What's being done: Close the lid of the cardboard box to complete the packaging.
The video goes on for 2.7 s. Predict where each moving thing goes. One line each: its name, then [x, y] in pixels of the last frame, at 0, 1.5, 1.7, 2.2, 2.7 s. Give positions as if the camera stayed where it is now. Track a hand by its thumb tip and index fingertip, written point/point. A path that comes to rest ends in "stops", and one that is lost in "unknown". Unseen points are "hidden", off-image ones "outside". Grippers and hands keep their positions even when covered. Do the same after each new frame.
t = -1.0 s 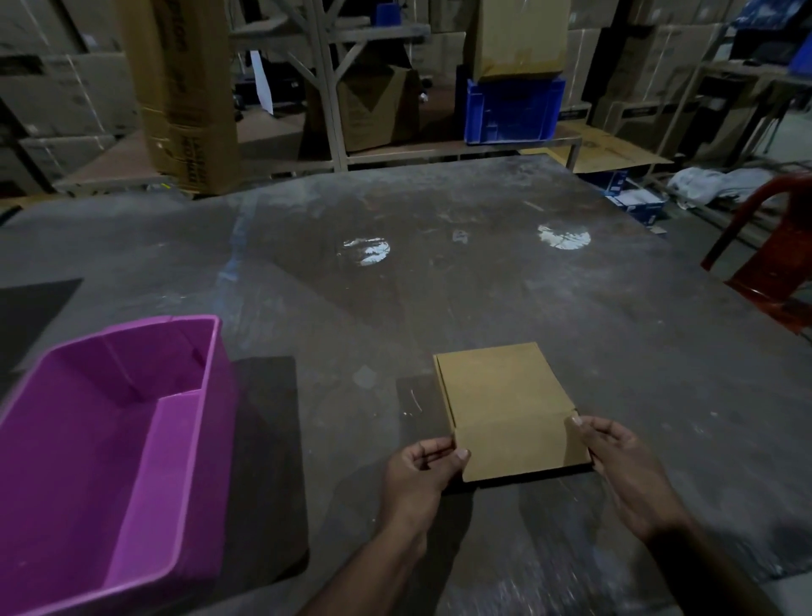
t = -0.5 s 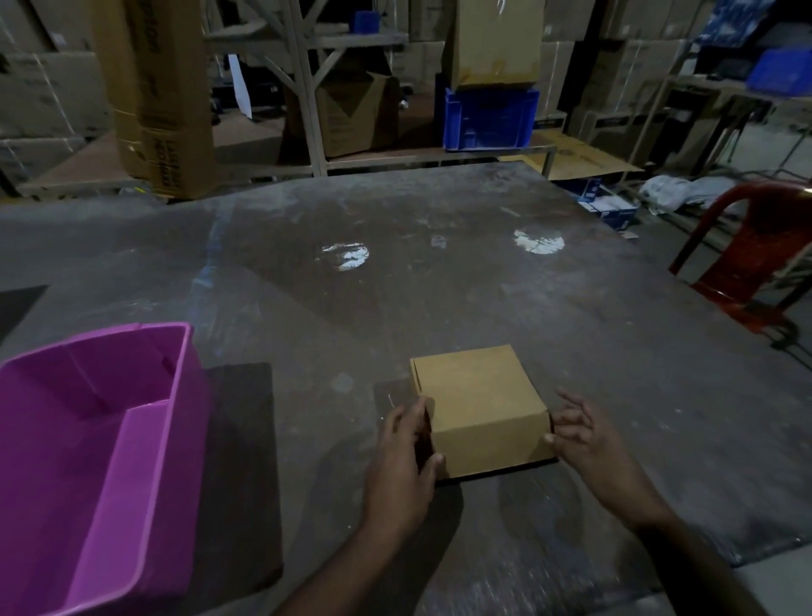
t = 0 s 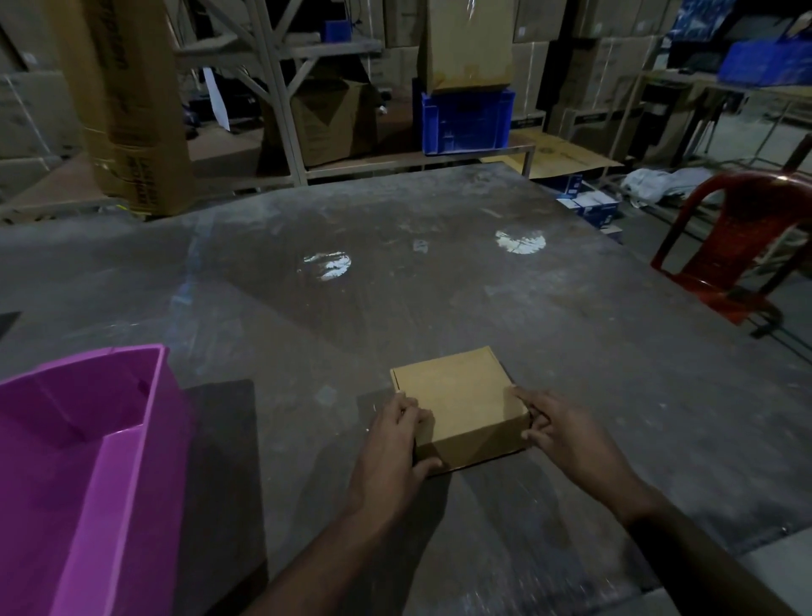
left hand: [444, 457]/[429, 405] [431, 451]/[435, 399] [419, 448]/[422, 395] [438, 418]/[424, 418] [447, 456]/[409, 406]
right hand: [524, 437]/[510, 389] [512, 441]/[506, 403] [499, 420]/[500, 401] [482, 379]/[484, 372] [480, 414]/[495, 373]

